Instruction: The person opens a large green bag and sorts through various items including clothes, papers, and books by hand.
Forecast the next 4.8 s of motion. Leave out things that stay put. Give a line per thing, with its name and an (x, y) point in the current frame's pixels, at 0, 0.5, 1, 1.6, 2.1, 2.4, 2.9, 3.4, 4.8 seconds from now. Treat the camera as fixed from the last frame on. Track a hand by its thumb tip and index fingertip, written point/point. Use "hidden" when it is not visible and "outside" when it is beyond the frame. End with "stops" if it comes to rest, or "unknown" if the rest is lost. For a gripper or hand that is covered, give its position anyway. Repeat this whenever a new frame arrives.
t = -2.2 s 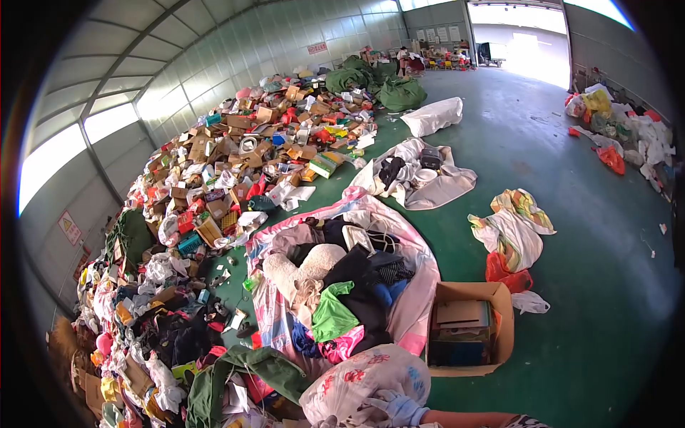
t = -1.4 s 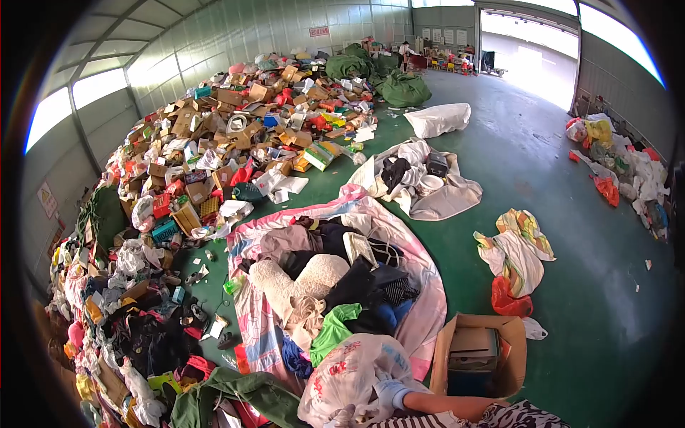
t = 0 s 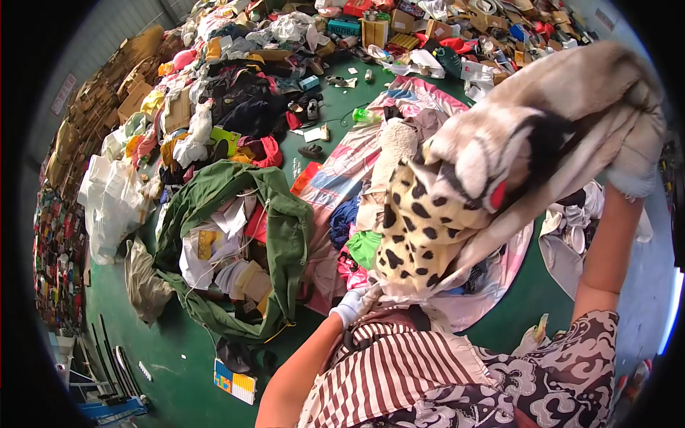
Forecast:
translucent plastic bag with red print: (391, 300) (408, 265) (384, 272) (384, 278) (384, 277) (370, 276) (385, 251) (380, 261) hidden
beige Mickey Mouse blanket: (498, 171) (544, 169) (462, 253) (430, 273) (557, 193) (530, 213) (465, 288) (456, 276) hidden
tan knitted sweater: hidden hidden hidden hidden hidden (363, 274) (380, 272) (394, 271) hidden
left hand: (379, 289)/(383, 294) (387, 288)/(380, 277) (410, 310)/(400, 313) (357, 320)/(346, 333) (352, 316)/(342, 325) (345, 311)/(338, 320) (362, 286)/(375, 305) (370, 337)/(378, 334) unknown

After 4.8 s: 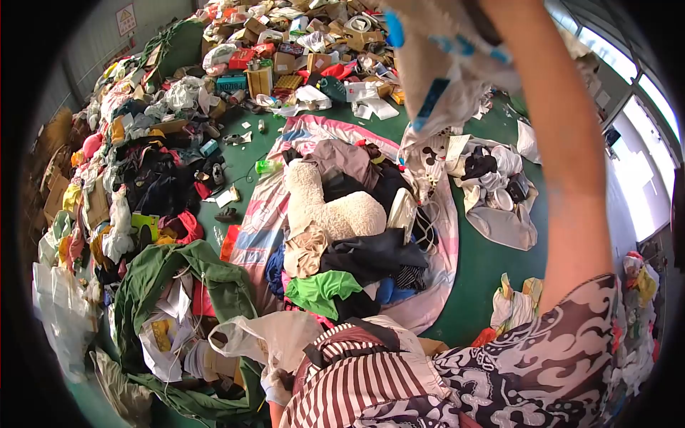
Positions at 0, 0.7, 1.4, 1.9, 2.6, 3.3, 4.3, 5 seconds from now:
translucent plastic bag with red print: hidden (259, 359) (281, 331) (317, 322) (351, 322) (316, 336) (377, 272) (293, 349)
beige Mickey Mouse blanket: hidden (357, 229) (569, 328) (499, 320) (499, 320) (499, 320) (499, 320) hidden
tan knitted sweater: hidden hidden hidden hidden (353, 326) (327, 339) (465, 180) (448, 141)

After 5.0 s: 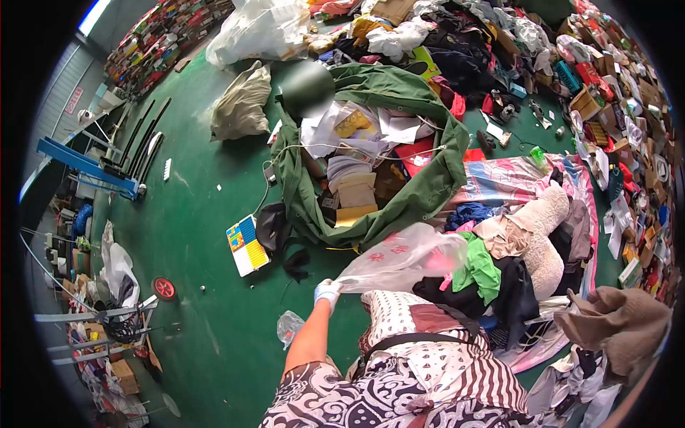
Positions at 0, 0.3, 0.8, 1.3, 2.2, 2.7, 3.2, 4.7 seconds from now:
translucent plastic bag with red print: (405, 259) (307, 268) (236, 306) (235, 320) (258, 309) stops
tan knitted sweater: (615, 324) (545, 308) (545, 308) (545, 308) (545, 308) (545, 308) (545, 308) hidden
left hand: (340, 285)/(337, 285) (263, 308)/(262, 311) (221, 302)/(214, 308) (215, 350)/(205, 350) (282, 244)/(285, 244) (316, 207)/(316, 210) (413, 165)/(410, 170) (447, 111)/(445, 115)
right hand: (641, 318)/(638, 316) (566, 330)/(568, 324) (485, 324)/(486, 318) (497, 320)/(496, 316) (435, 283)/(436, 283) (464, 238)/(463, 240) (536, 242)/(534, 245) (535, 96)/(533, 97)

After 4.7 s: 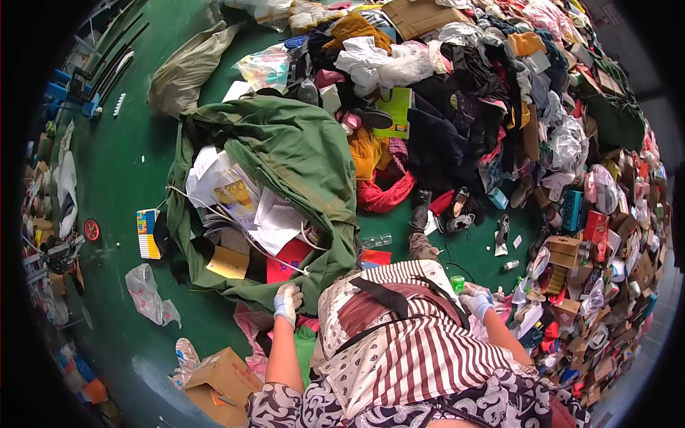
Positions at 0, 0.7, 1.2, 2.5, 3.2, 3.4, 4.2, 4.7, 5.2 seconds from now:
large green canvas bag: (262, 203) (262, 203) (262, 203) (263, 202) (298, 200) (295, 199) (293, 202) (268, 207) (268, 207)
pink cartoon backpack: hidden hidden hidden hidden (274, 175) (274, 175) (294, 178) (319, 203) (322, 205)
left hand: (292, 286)/(292, 283) (401, 287)/(398, 284) (418, 334)/(415, 336) (411, 277)/(410, 278) (312, 202)/(301, 200) (320, 185)/(318, 190) (316, 218)/(311, 219) (328, 159)/(317, 162) (322, 219)/(316, 219)
right hand: (459, 298)/(457, 295) (493, 201)/(491, 200) (477, 182)/(474, 181) (308, 215)/(298, 215) (409, 127)/(409, 125) (384, 144)/(385, 141) (330, 171)/(330, 172) (383, 234)/(380, 237) (389, 236)/(382, 240)

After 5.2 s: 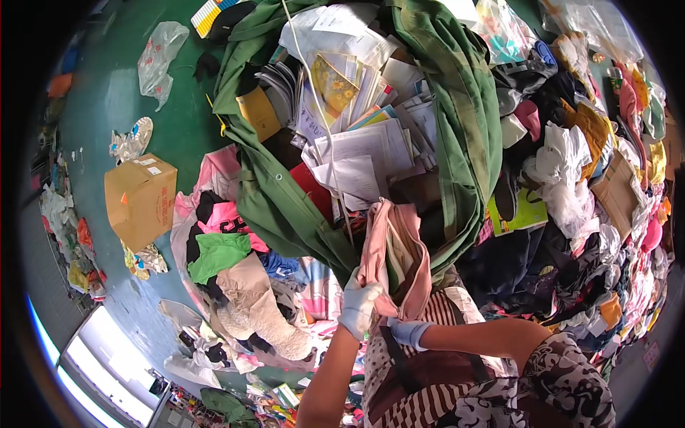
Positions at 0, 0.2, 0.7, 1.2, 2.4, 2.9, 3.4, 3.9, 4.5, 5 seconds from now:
large green canvas bag: (359, 134) (359, 134) (359, 134) (359, 134) (359, 134) (330, 128) (362, 115) (378, 98) (389, 56) (280, 335)
pink cartoon backpack: (394, 260) (384, 272) (335, 384) (404, 375) hidden (126, 203) stops
left hand: (378, 283)/(372, 264) (366, 316)/(363, 299) (409, 358)/(406, 344) (451, 376)/(451, 372) unknown
right hand: (394, 327)/(387, 320) (388, 358)/(379, 350) (430, 290)/(425, 268) (488, 306)/(478, 306) unknown

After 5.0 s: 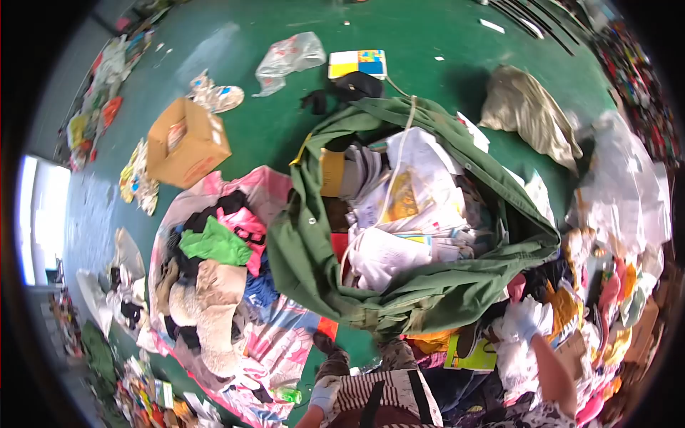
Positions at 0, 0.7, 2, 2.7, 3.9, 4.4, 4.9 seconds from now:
left hand: (336, 382)/(337, 380) (231, 408)/(226, 388) (208, 406)/(213, 393) outside outside outside outside
right hand: (511, 316)/(510, 312) (235, 411)/(236, 406) (203, 406)/(217, 405) (344, 395)/(352, 386) outside (228, 415)/(222, 407) outside

